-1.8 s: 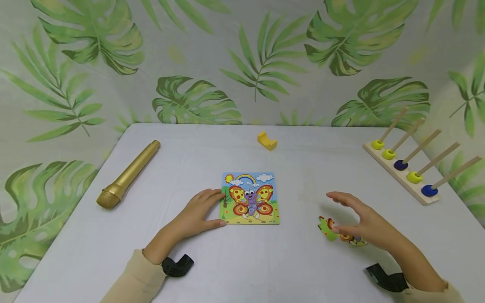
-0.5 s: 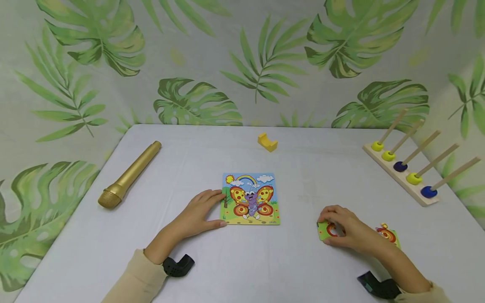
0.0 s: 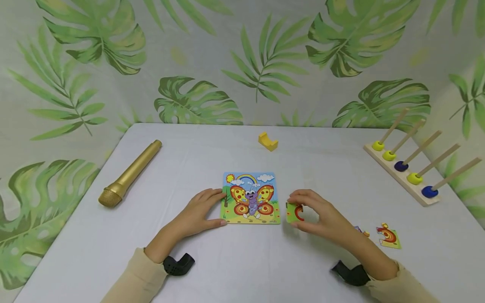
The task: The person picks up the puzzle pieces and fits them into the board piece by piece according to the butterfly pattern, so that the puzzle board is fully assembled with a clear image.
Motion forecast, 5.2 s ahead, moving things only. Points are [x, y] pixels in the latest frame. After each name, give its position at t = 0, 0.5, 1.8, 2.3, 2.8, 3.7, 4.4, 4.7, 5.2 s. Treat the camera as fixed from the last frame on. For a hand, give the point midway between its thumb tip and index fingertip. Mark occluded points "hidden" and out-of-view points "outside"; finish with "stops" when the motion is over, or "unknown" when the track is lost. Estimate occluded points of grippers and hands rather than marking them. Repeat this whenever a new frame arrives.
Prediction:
green puzzle piece with butterfly wing edge: [296, 213] [249, 213] [233, 211] stops
right hand: [292, 213] [245, 212] [236, 206] [237, 207] [236, 208] [281, 197] [351, 226] [352, 233] [347, 237]

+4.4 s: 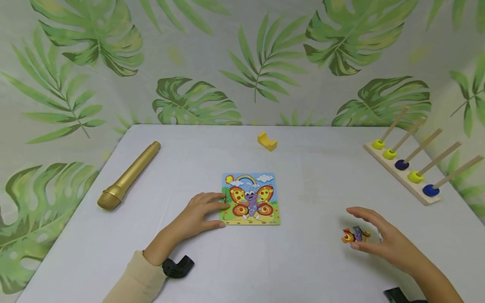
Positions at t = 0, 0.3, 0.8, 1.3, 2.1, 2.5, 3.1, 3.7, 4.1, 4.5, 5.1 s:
puzzle piece with purple butterfly body: [355, 237] [356, 237] [351, 237] [330, 222] [259, 212] [250, 212] stops
right hand: [351, 226] [352, 233] [347, 237] [326, 222] [257, 212] [250, 210] [248, 212] [252, 210] [255, 209] [295, 199] [380, 216]

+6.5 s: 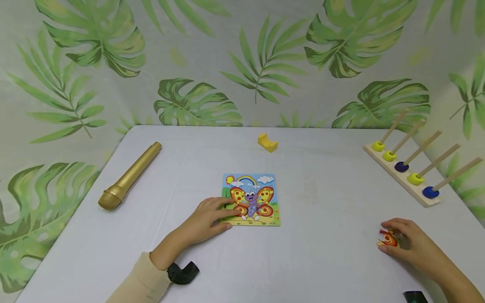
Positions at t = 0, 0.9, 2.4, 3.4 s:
puzzle piece with red-orange butterfly wing: [389, 239] [344, 220] [269, 214] [269, 215]
right hand: [380, 235] [338, 219] [268, 210] [268, 205]

